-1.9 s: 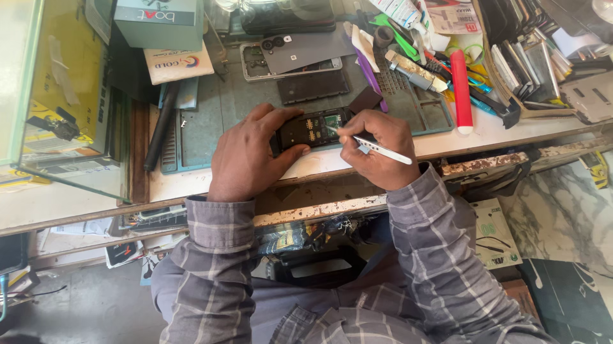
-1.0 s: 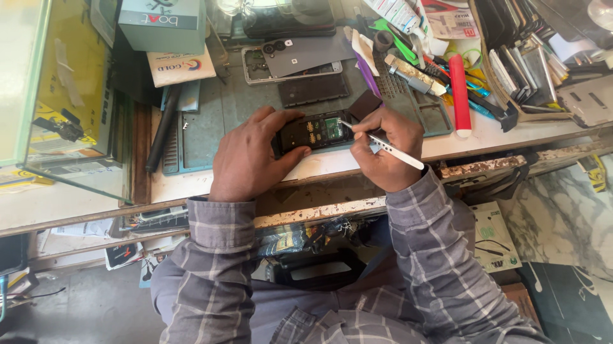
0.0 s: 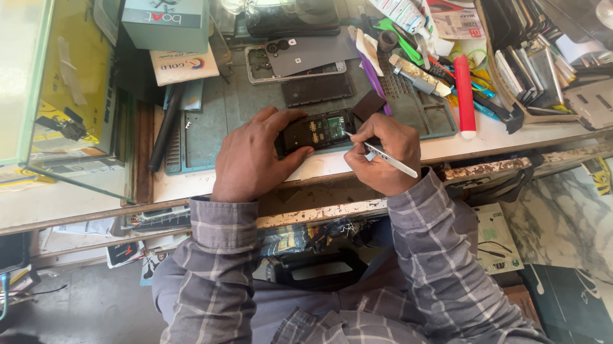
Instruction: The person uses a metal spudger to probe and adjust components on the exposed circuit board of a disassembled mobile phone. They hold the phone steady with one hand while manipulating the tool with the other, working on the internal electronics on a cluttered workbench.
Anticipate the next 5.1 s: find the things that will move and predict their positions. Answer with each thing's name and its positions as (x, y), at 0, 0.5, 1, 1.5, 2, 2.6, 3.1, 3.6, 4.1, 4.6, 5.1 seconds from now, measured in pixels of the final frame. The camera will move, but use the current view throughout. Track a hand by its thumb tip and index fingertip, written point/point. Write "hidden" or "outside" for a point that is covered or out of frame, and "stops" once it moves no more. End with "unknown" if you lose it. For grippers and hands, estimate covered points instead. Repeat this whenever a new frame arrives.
silver metal tweezers: (381, 155) (379, 151) (379, 150) (380, 151) (375, 147) (374, 146) (377, 150) (378, 153) (376, 151) (367, 153) (370, 151)
left hand: (310, 150)/(301, 115) (313, 156)/(300, 117) (314, 156)/(300, 120) (314, 157)/(301, 122) (315, 156)/(301, 122) (315, 157)/(301, 122) (316, 158)/(301, 122) (315, 158)/(301, 122) (316, 158)/(301, 121) (323, 166)/(302, 124) (316, 168)/(301, 130)

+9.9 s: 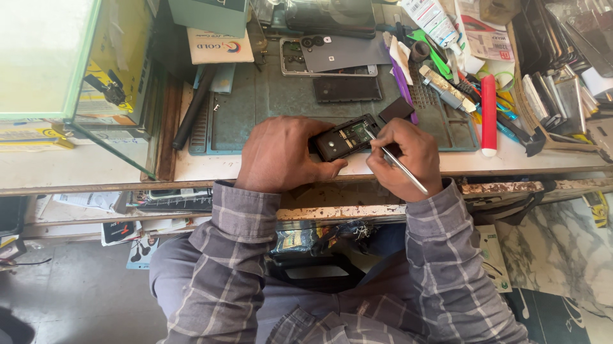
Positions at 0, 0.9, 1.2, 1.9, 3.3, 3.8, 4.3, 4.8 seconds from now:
silver metal tweezers: (396, 161) (434, 124) (423, 126) (419, 129) stops
left hand: (342, 168)/(330, 130) (337, 161)/(331, 120) stops
right hand: (373, 150)/(382, 144) (407, 121)/(403, 123) (395, 124)/(399, 122) (389, 126)/(396, 126) (388, 127)/(391, 128) (384, 125)/(389, 128) stops

